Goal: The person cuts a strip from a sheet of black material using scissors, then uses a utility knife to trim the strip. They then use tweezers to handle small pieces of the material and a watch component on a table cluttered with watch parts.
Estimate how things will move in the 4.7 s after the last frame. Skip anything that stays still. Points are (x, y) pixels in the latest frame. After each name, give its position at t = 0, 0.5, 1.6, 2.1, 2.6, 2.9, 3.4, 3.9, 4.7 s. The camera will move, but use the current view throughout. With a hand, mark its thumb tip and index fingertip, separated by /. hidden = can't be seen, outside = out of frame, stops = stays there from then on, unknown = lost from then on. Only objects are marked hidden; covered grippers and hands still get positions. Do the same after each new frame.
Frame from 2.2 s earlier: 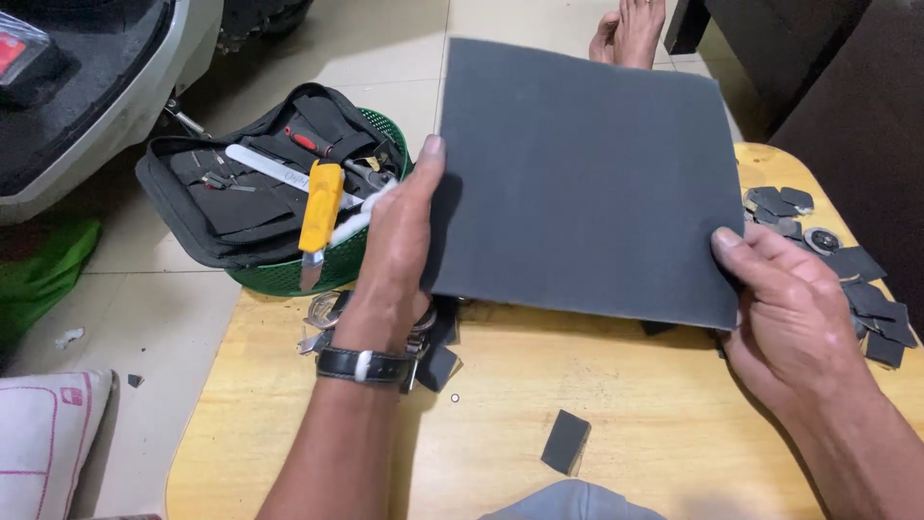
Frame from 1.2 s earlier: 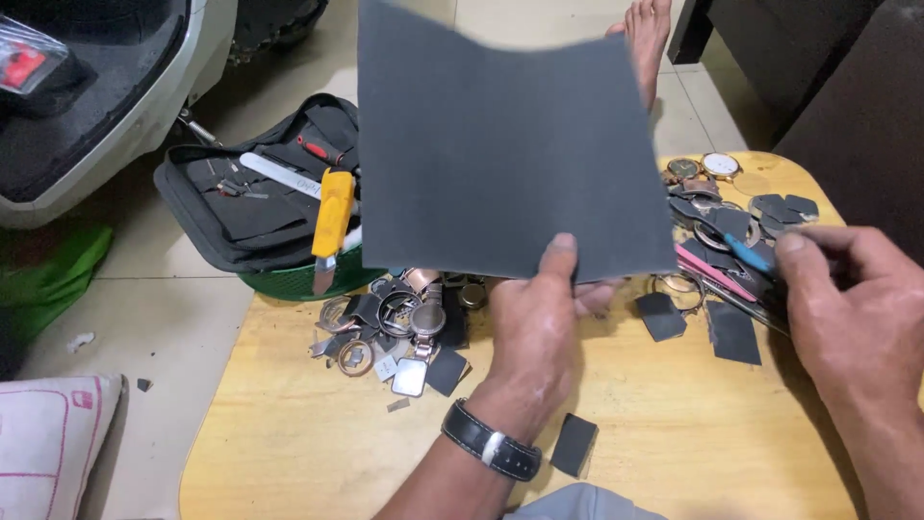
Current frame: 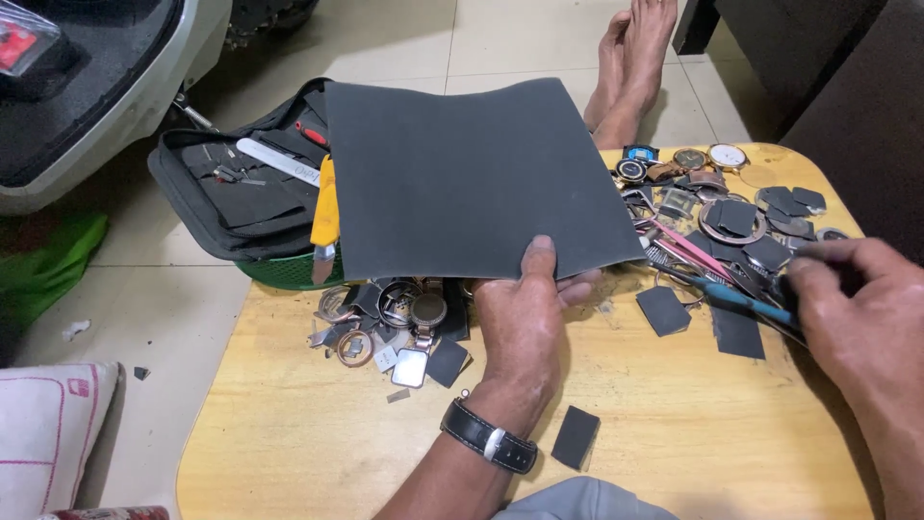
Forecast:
large black sandpaper sheet: (474, 182) (480, 189) (472, 187) (471, 187) (480, 187) (488, 188) (497, 184) (492, 185) (505, 177)
small black snip scissors: hidden hidden (716, 245) (714, 254) (800, 231) (796, 233) (781, 245) (673, 312) (654, 303)
blue toothbrush: (751, 303) (763, 338) (763, 338) (763, 338) (808, 349) (794, 351) (789, 329) (785, 310) (785, 310)
pink tweezers: (693, 253) (693, 253) (693, 253) (666, 259) (746, 218) (733, 224) (753, 250) stops
left hand: (543, 248)/(552, 242) (549, 247)/(559, 246) (544, 245)/(557, 248) (543, 247)/(560, 254) (552, 248)/(564, 249) (560, 245)/(573, 249) (565, 244)/(566, 236) (560, 242)/(561, 234) (575, 247)/(574, 239)
right hand: (809, 269)/(817, 256) (767, 301)/(788, 298) (671, 300)/(727, 278) (692, 314)/(726, 302) (751, 273)/(811, 238) (727, 252)/(814, 226) (822, 210)/(782, 239) (680, 295)/(639, 304) (660, 284)/(629, 306)

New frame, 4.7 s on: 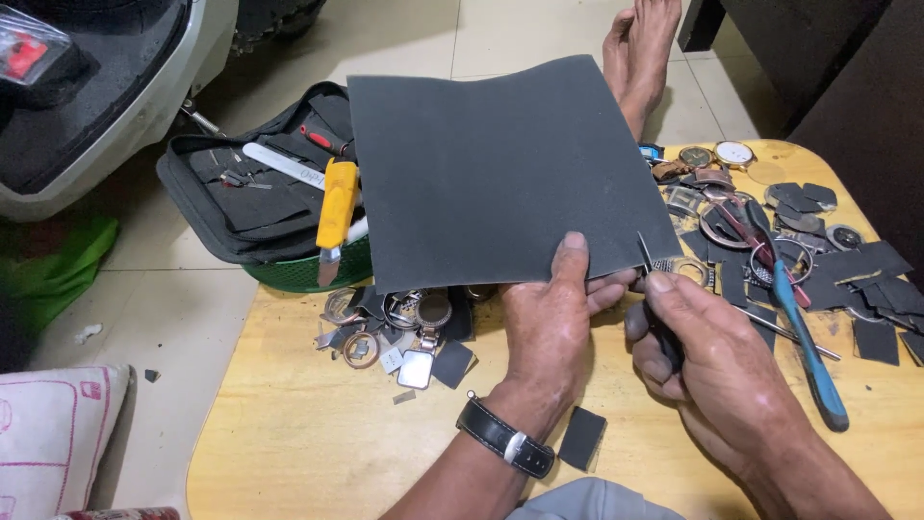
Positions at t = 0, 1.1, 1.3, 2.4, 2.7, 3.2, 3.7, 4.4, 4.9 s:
large black sandpaper sheet: (505, 176) (504, 173) (504, 175) (524, 169) (531, 166) (541, 165) (533, 159) (549, 155) (565, 149)
small black snip scissors: (657, 300) (655, 299) (654, 298) (654, 288) (659, 281) (665, 285) (653, 269) (664, 262) (674, 248)
left hand: (577, 245)/(575, 238) (578, 244)/(584, 241) (575, 246)/(595, 253) (586, 252)/(606, 276) (591, 256)/(616, 293) (594, 256)/(620, 299) (586, 249)/(617, 314) (603, 254)/(629, 319) (611, 256)/(630, 323)
right hand: (663, 281)/(632, 304) (663, 278)/(631, 313) (661, 276)/(631, 314) (659, 272)/(671, 248) (666, 269)/(669, 247) (659, 294)/(661, 261) (660, 274)/(637, 285) (666, 276)/(650, 295) (678, 263)/(657, 277)

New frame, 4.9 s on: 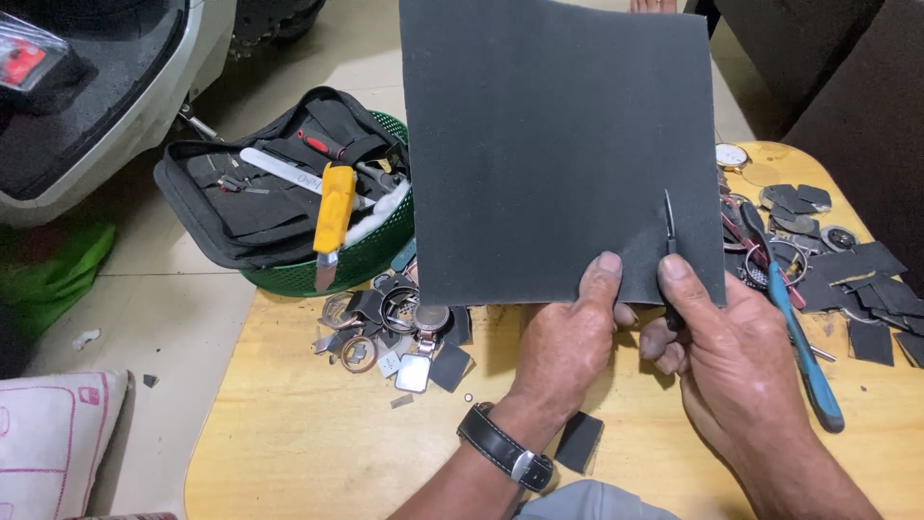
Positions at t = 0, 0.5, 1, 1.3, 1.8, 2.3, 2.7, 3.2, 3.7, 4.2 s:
large black sandpaper sheet: (563, 156) (576, 157) (574, 159) (578, 161) (563, 173) (561, 157) (580, 145) (563, 158) (570, 157) (560, 163)
small black snip scissors: (673, 254) (681, 247) (680, 242) (685, 232) (671, 242) (676, 229) (682, 223) (678, 218) (671, 227) (676, 220)
left hand: (609, 262)/(629, 330) (615, 271)/(638, 340) (614, 271)/(633, 339) (616, 274)/(639, 309) (601, 272)/(621, 285) (603, 268)/(628, 319) (607, 263)/(630, 314) (606, 268)/(621, 280) (599, 265)/(623, 330) (603, 271)/(623, 323)
right hand: (677, 270)/(656, 284) (682, 263)/(660, 284) (680, 258)/(667, 274) (685, 252)/(668, 268) (690, 259)/(684, 217) (681, 254)/(672, 260) (694, 256)/(678, 261) (686, 260)/(683, 257) (680, 255)/(665, 244) (699, 259)/(683, 229)

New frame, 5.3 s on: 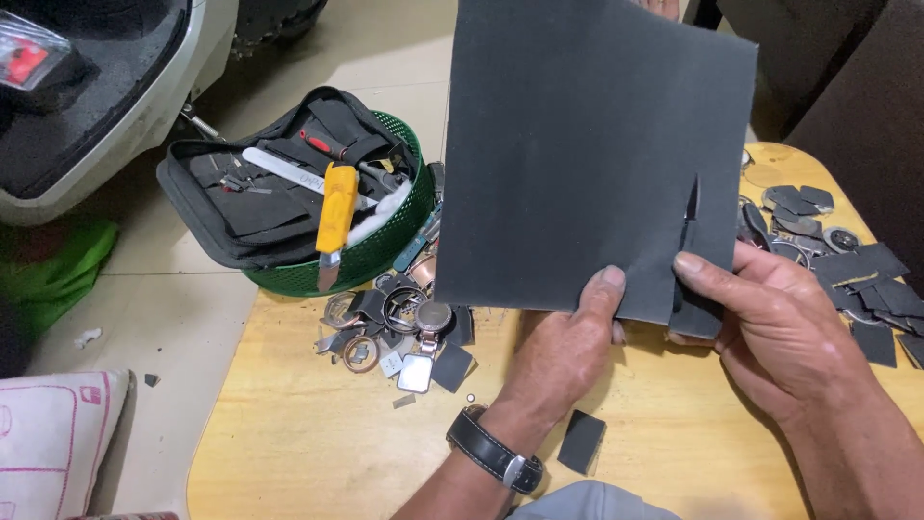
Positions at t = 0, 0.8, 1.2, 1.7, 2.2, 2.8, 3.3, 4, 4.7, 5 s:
large black sandpaper sheet: (595, 166) (595, 171) (601, 171) (606, 170) (607, 175) (613, 172) (617, 172) (595, 190) (569, 204) (573, 208)
small black snip scissors: (687, 238) (688, 239) (696, 233) (700, 227) (700, 222) (713, 208) (717, 199) (704, 198) (674, 203) (684, 194)
left hand: (608, 274)/(624, 340) (609, 278)/(615, 345) (614, 282)/(620, 346) (616, 283)/(616, 355) (616, 283)/(634, 338) (621, 285)/(629, 350) (620, 290)/(632, 341) (613, 300)/(629, 362) (603, 316)/(619, 361) (603, 323)/(621, 345)
right hand: (692, 265)/(672, 260) (692, 269)/(674, 254) (698, 264)/(681, 252) (702, 254)/(686, 245) (697, 249)/(687, 242) (712, 232)/(701, 226) (719, 219)/(706, 211) (708, 219)/(694, 210) (682, 220)/(672, 200) (691, 207)/(674, 201)

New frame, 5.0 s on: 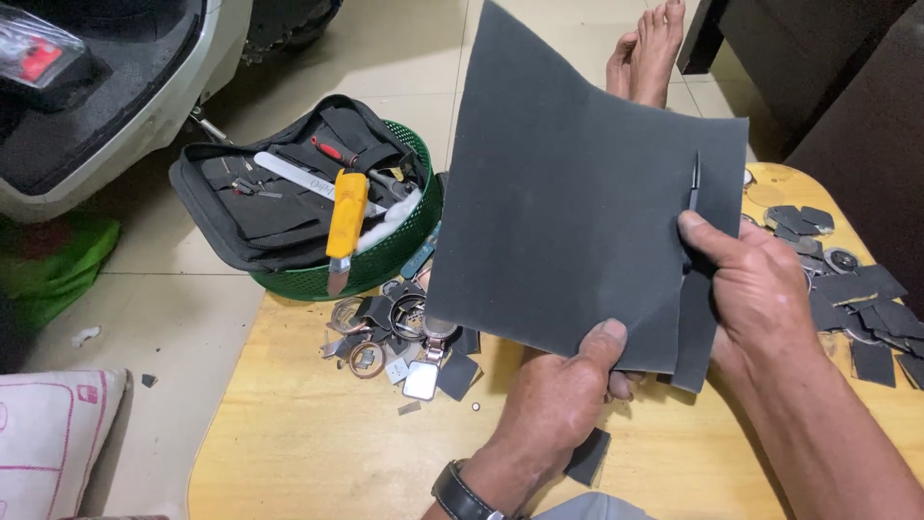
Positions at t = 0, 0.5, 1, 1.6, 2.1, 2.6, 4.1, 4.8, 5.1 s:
large black sandpaper sheet: (582, 217) (584, 221) (573, 225) (377, 149) (306, 154) (310, 152) (324, 153) stops
long black sandpaper strip: hidden hidden hidden (693, 290) (691, 292) (696, 293) (692, 292) (694, 292) (659, 329)
small black snip scissors: (692, 207) (701, 186) (697, 177) (672, 211) (666, 219) (670, 223) (665, 221) (661, 216) (611, 233)
yellow utility knife: (346, 225) (346, 225) (346, 225) (346, 225) (346, 225) hidden (298, 156) (337, 174) (337, 174)
left hand: (609, 332)/(625, 354) (613, 331)/(629, 390) (609, 341)/(622, 371) (466, 208)/(485, 221) (327, 205)/(323, 230) (372, 214)/(285, 222) (258, 184)/(262, 177) (437, 181)/(436, 186) (591, 211)/(594, 234)
right hand: (699, 220)/(681, 214) (706, 203)/(690, 193) (702, 185)/(698, 191) (678, 202)/(674, 211) (672, 207)/(669, 213) (676, 206)/(674, 213) (672, 209)/(670, 214) (669, 205)/(663, 214) (628, 234)/(608, 238)

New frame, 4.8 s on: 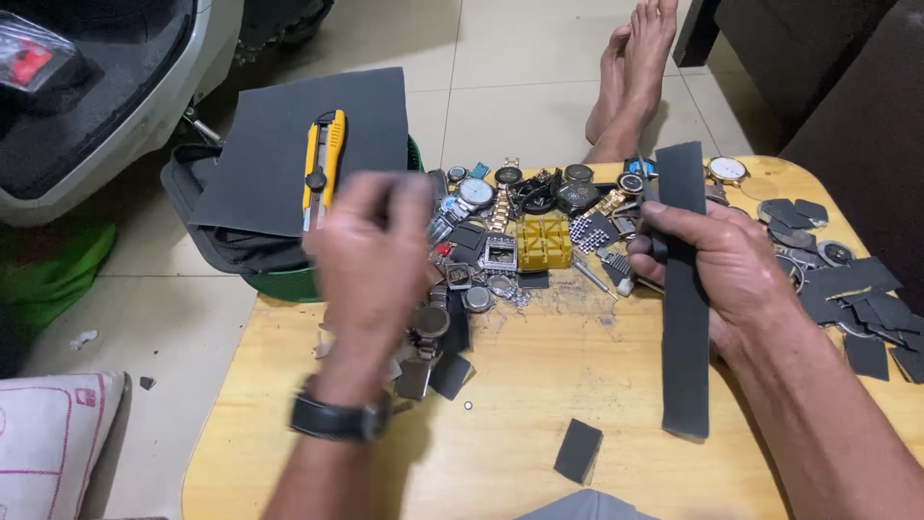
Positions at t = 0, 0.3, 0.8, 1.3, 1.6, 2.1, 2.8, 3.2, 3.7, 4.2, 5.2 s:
long black sandpaper strip: (684, 289) (649, 327) (633, 318) (575, 295) (586, 279) (630, 273) (656, 233) (622, 215) (642, 230) (644, 235) (652, 245)
small black snip scissors: (650, 214) (600, 232) (649, 209) (721, 217) (667, 268) (689, 259) (735, 250) (699, 283) (661, 293) (661, 286) (657, 284)
left hand: (423, 184)/(422, 188) (578, 210)/(583, 233) (643, 293)/(611, 270) (574, 264)/(582, 279) (575, 256)/(588, 265) (608, 259)/(611, 266) (583, 259)/(584, 264) (585, 239)/(602, 254) (603, 251)/(610, 251) (606, 255)/(611, 254) (613, 262)/(623, 272)
right hand: (658, 203)/(652, 211) (617, 232)/(597, 236) (649, 207)/(637, 216) (741, 199)/(733, 169) (676, 230)/(655, 238) (672, 253)/(671, 272) (720, 237)/(707, 244) (722, 244)/(657, 263) (663, 263)/(624, 287) (663, 252)/(636, 285) (656, 251)/(634, 278)

